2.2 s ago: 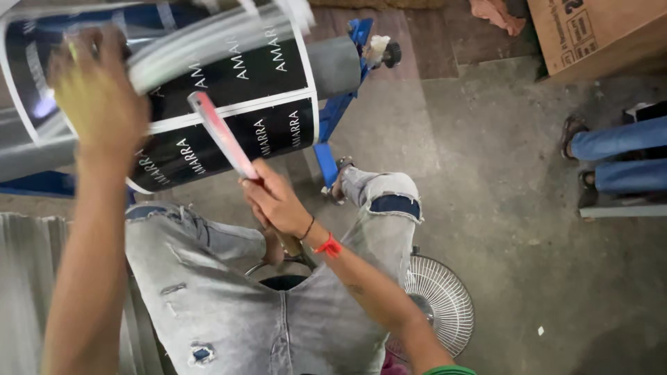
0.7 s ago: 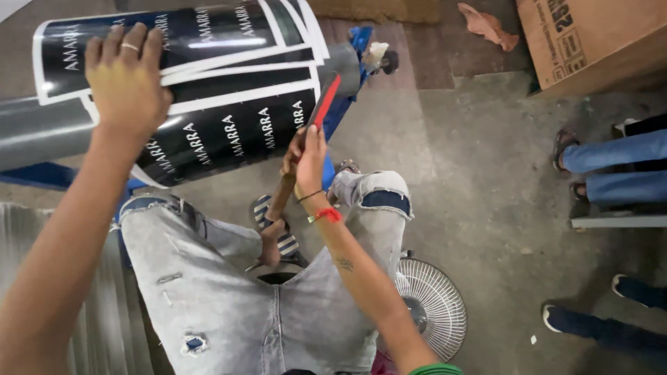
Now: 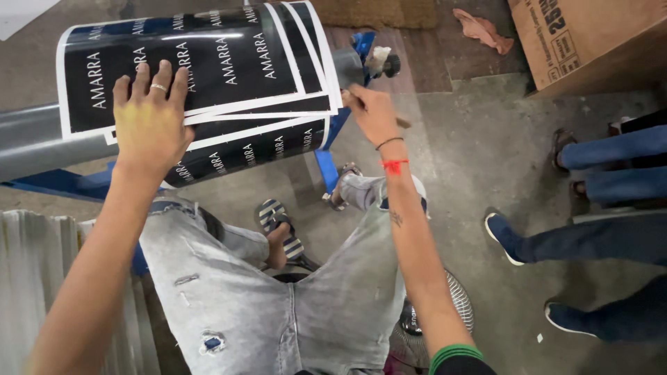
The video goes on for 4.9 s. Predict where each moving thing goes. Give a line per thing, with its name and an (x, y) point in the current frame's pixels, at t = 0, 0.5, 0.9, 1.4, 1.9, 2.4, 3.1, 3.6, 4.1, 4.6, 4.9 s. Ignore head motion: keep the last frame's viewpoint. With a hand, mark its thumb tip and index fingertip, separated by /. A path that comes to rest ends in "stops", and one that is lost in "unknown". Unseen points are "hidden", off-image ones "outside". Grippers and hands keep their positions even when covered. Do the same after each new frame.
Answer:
red-bladed knife with wooden handle: (365, 105) (343, 153) (313, 154) (309, 150) (330, 153) (346, 143) (268, 192) (280, 199) (292, 163) (288, 176) (314, 153)
stack of black AMARRA printed sheets: (193, 65) (191, 62) (189, 64) (188, 82) (168, 35) (182, 73) (189, 63) (187, 85) (168, 36) (182, 73) (182, 44)
left hand: (179, 118)/(178, 70) (184, 117)/(180, 66) (186, 120)/(182, 64) (217, 149)/(188, 98) (144, 68)/(146, 40) (155, 116)/(147, 79) (189, 105)/(174, 63) (205, 158)/(181, 109) (140, 56)/(146, 38) (142, 114)/(152, 82) (158, 71)/(156, 43)
right hand: (344, 98)/(348, 100) (344, 154)/(348, 154) (312, 153)/(314, 161) (318, 143)/(303, 163) (347, 135)/(338, 136) (360, 124)/(349, 129) (273, 154)/(264, 173) (261, 179)/(265, 192) (285, 158)/(285, 172) (281, 161)/(281, 174) (315, 139)/(306, 150)

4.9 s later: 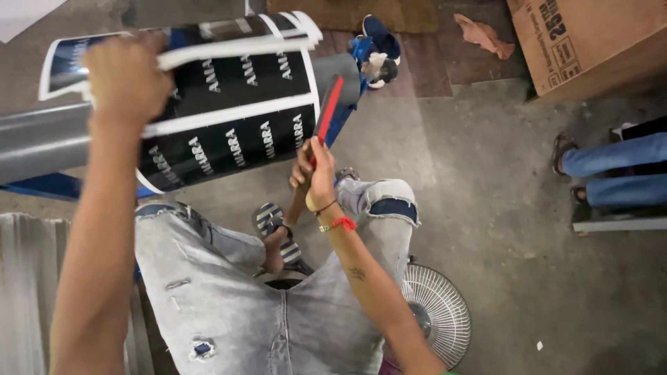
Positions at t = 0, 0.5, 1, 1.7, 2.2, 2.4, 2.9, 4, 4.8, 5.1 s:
red-bladed knife with wooden handle: (314, 151) (255, 193) (255, 192) (277, 171) (296, 161) (311, 154) (274, 194) (272, 172) (296, 161) (289, 172)
stack of black AMARRA printed sheets: (182, 42) (183, 90) (168, 74) (170, 61) (164, 44) (181, 53) (190, 42) (157, 34) (175, 66) (186, 76)
left hand: (158, 68)/(156, 40) (185, 150)/(179, 108) (158, 115)/(147, 86) (159, 111)/(151, 71) (125, 94)/(128, 57) (176, 99)/(165, 52) (182, 81)/(173, 41) (133, 74)/(137, 50) (142, 116)/(145, 79) (186, 130)/(181, 91)
right hand: (314, 137)/(305, 149) (240, 183)/(243, 195) (244, 192)/(249, 199) (271, 165)/(268, 181) (301, 146)/(285, 161) (324, 137)/(304, 147) (282, 156)/(275, 186) (265, 172)/(273, 192) (300, 151)/(289, 170) (290, 151)/(278, 170)

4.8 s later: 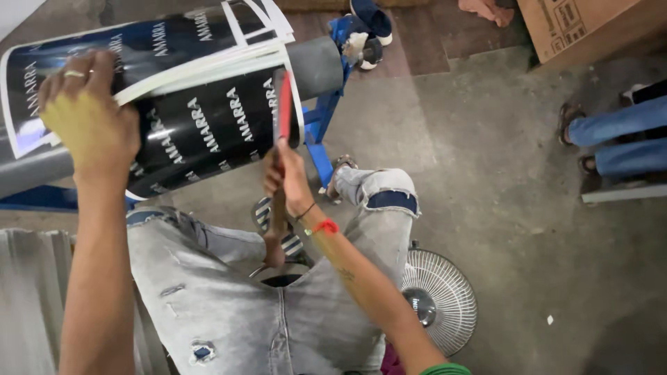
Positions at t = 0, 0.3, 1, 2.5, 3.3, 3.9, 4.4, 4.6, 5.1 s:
red-bladed knife with wooden handle: (280, 154) (274, 165) (256, 160) (243, 186) (274, 158) (260, 177) (295, 147) (285, 147) (247, 189)
stack of black AMARRA printed sheets: (141, 57) (154, 68) (115, 10) (160, 75) (140, 32) (151, 93) (153, 52) (151, 46) (142, 86)
left hand: (109, 114)/(108, 73) (160, 126)/(150, 84) (89, 57)/(98, 30) (166, 142)/(153, 98) (103, 75)/(109, 45) (151, 167)/(141, 134) (119, 98)/(119, 59) (130, 97)/(120, 54) (149, 144)/(133, 101)
right hand: (283, 143)/(273, 163) (274, 143)/(263, 163) (253, 154)/(252, 178) (234, 175)/(238, 198) (270, 148)/(268, 170) (250, 161)/(255, 183) (301, 132)/(287, 152) (286, 137)/(275, 153) (235, 166)/(242, 191)

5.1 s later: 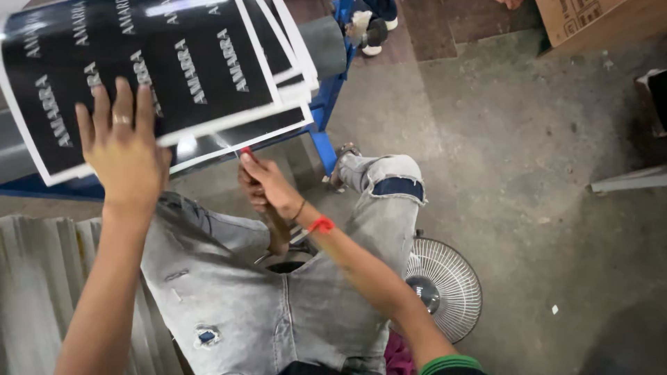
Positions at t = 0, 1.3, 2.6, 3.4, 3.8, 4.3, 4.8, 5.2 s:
red-bladed knife with wooden handle: (257, 179) (276, 157) (259, 175) (302, 335) stops
stack of black AMARRA printed sheets: (151, 71) (161, 51) (167, 74) (176, 107) (202, 134) (221, 150) (223, 142) (235, 141)
left hand: (159, 131)/(143, 87) (131, 118)/(130, 75) (202, 150)/(177, 96) (188, 186)/(200, 148) (214, 269)/(231, 224) (112, 210)/(129, 199) (68, 242)/(145, 198) (125, 237)/(143, 220)
right hand: (245, 155)/(251, 181) (267, 145)/(274, 171) (249, 153)/(251, 178) (333, 294)/(323, 285) (359, 155)/(338, 155) (326, 206)/(317, 186) (307, 198)/(303, 173) (339, 187)/(324, 182)

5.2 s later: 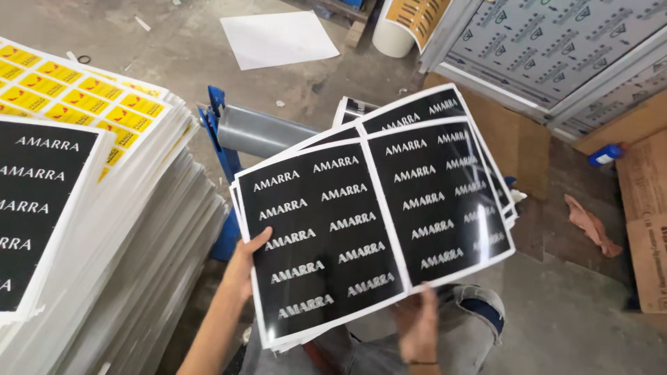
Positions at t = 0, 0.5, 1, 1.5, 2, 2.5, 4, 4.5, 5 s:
red-bladed knife with wooden handle: (321, 360) (321, 360) (321, 360) (321, 360) outside outside (420, 333) (482, 358) (442, 296)
stack of black AMARRA printed sheets: (373, 214) (374, 236) (419, 231) (364, 210) (338, 208) (345, 195) (358, 204) (337, 207) (336, 222)
left hand: (269, 233)/(278, 229) (264, 243)/(268, 234) (315, 219)/(322, 216) (324, 232)/(309, 196) (354, 296)/(348, 292) (370, 277)/(368, 285) (381, 271)/(384, 284) (362, 268)/(367, 277) (357, 298)/(363, 309)
right hand: (427, 289)/(412, 279) (479, 272)/(473, 257) (544, 325)/(557, 306) (367, 310)/(373, 291) outside outside (417, 344)/(424, 331) (482, 370)/(483, 366) (432, 303)/(444, 305)

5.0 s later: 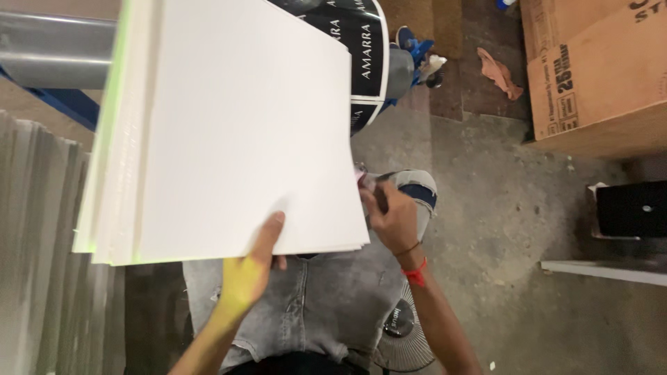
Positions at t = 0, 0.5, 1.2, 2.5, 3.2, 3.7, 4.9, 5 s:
red-bladed knife with wooden handle: (370, 187) (362, 133) (386, 92) (321, 298) stops
stack of black AMARRA printed sheets: (229, 135) (228, 132) (217, 126) (286, 136) (278, 115) (245, 122) (183, 151) (189, 154)
left hand: (278, 216)/(289, 224) (267, 220)/(280, 232) (243, 216)/(250, 220) (324, 232)/(323, 224) (226, 162)/(198, 150) (153, 147)/(196, 144) (136, 161)/(92, 109) (148, 157)/(98, 97)
right hand: (364, 197)/(375, 195) (357, 142)/(372, 149) (378, 108)/(389, 116) (372, 207)/(357, 191) (277, 222)/(272, 201) (230, 227)/(202, 216) (287, 156)/(283, 156) (267, 162)/(276, 154)

